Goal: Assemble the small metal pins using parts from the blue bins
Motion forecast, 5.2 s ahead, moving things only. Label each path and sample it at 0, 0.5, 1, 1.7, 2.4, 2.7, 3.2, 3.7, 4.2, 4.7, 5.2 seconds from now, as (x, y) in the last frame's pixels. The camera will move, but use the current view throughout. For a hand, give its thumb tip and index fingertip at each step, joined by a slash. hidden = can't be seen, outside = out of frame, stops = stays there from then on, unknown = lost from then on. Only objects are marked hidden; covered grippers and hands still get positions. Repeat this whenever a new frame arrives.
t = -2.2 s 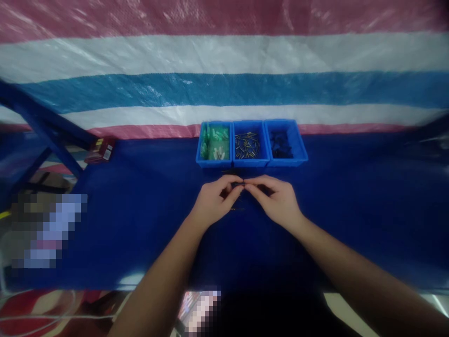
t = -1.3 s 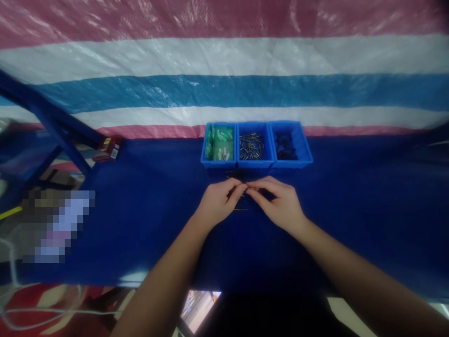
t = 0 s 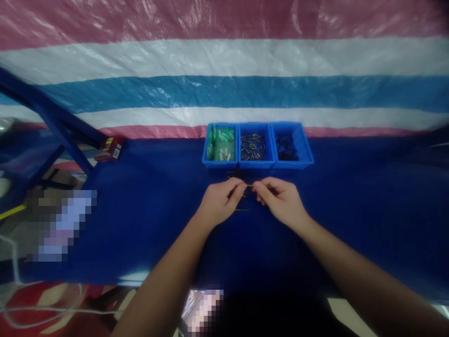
small metal pin: (242, 210) (242, 210) (239, 208) (253, 184) (249, 183) (250, 184) (252, 183) (249, 185) stops
left hand: (244, 187)/(245, 188) (239, 183)/(241, 184) (237, 182)/(240, 184) (247, 191)/(246, 179) (243, 188)/(242, 184) (244, 186)/(243, 188) (244, 188)/(246, 185) (243, 187)/(243, 188) (246, 188)/(244, 190) stops
right hand: (253, 183)/(255, 192) (253, 189)/(250, 182) (241, 212)/(233, 207) (260, 184)/(258, 181) (255, 186)/(255, 182) (256, 187)/(255, 183) (259, 186)/(257, 183) (256, 190)/(254, 186) (254, 190)/(253, 185) (252, 190)/(252, 186) (252, 191)/(250, 187)

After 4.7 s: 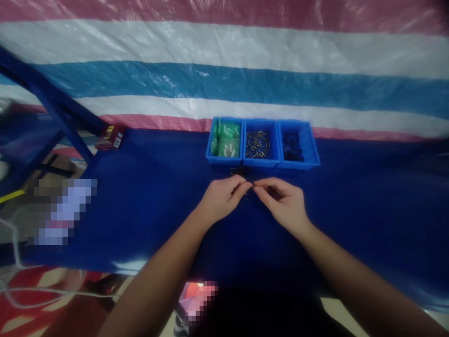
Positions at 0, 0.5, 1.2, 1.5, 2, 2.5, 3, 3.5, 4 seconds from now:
left hand: (249, 185)/(246, 190) (249, 186)/(247, 191) (252, 186)/(250, 187) (250, 186)/(251, 186) (251, 187)/(252, 186) (255, 192)/(252, 190) (253, 191)/(257, 187) (252, 190)/(254, 189) (251, 188)/(247, 193)
right hand: (256, 189)/(255, 185) (255, 190)/(253, 185) (256, 188)/(255, 183) (256, 189)/(255, 183) (257, 189)/(255, 183) (257, 189)/(256, 186) (260, 189)/(260, 189) (259, 186)/(258, 202) (260, 183)/(258, 200)

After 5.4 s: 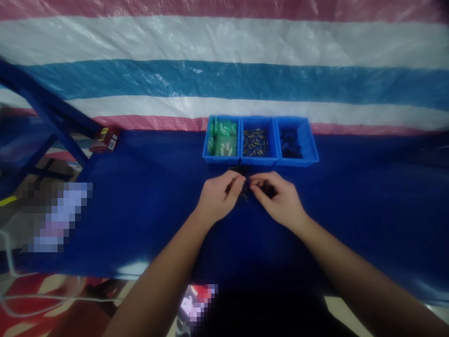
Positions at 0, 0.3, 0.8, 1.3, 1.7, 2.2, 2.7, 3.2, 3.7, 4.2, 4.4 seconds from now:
left hand: (243, 181)/(243, 183) (254, 192)/(254, 185) (250, 187)/(251, 186) (246, 183)/(246, 181) (248, 185)/(246, 186) (248, 185)/(245, 186) (247, 186)/(248, 182) (246, 186)/(247, 186) (247, 187)/(249, 183) (249, 188)/(249, 181) (248, 187)/(248, 187)
right hand: (254, 187)/(250, 180) (257, 183)/(260, 173) (253, 185)/(256, 176) (255, 183)/(255, 178) (257, 187)/(256, 182) stops

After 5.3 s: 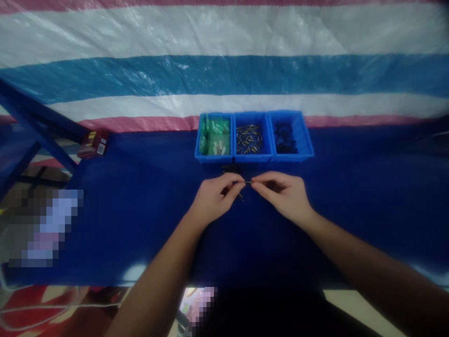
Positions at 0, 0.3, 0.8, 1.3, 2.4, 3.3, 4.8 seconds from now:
small metal pin: (248, 182) (248, 182) (248, 182) (248, 183) (249, 183) (251, 160) hidden
left hand: (243, 186)/(243, 182) (244, 187)/(243, 184) (244, 188)/(244, 182) (246, 187)/(245, 184) (246, 189)/(249, 184) (240, 183)/(236, 192) (235, 177)/(234, 186)
right hand: (253, 185)/(252, 181) (253, 186)/(252, 181) (252, 186)/(250, 181) (252, 188)/(248, 184) (253, 189)/(252, 185) (262, 164)/(253, 169) (247, 198)/(240, 199)

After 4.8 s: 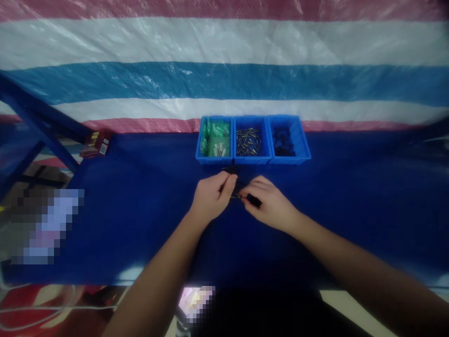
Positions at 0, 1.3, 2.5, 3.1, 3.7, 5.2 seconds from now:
small metal pin: (237, 197) (245, 187) (249, 183) (248, 183) stops
left hand: (234, 178)/(233, 187) (238, 182)/(236, 190) (243, 186)/(243, 186) (242, 187)/(243, 185) (241, 186)/(241, 180) (241, 186)/(244, 185)
right hand: (246, 199)/(239, 200) (253, 188)/(250, 189) (250, 186)/(249, 181) (252, 184)/(252, 185) (251, 185)/(250, 182) (250, 188)/(247, 184)

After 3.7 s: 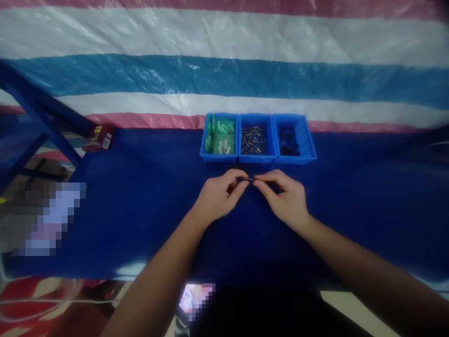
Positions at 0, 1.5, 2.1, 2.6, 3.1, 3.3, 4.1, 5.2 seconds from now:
left hand: (245, 184)/(245, 178) (245, 184)/(248, 183) (247, 184)/(248, 184) (247, 186)/(248, 186) (250, 188)/(251, 183) (248, 185)/(250, 185) (249, 185)/(248, 187) (247, 183)/(246, 185)

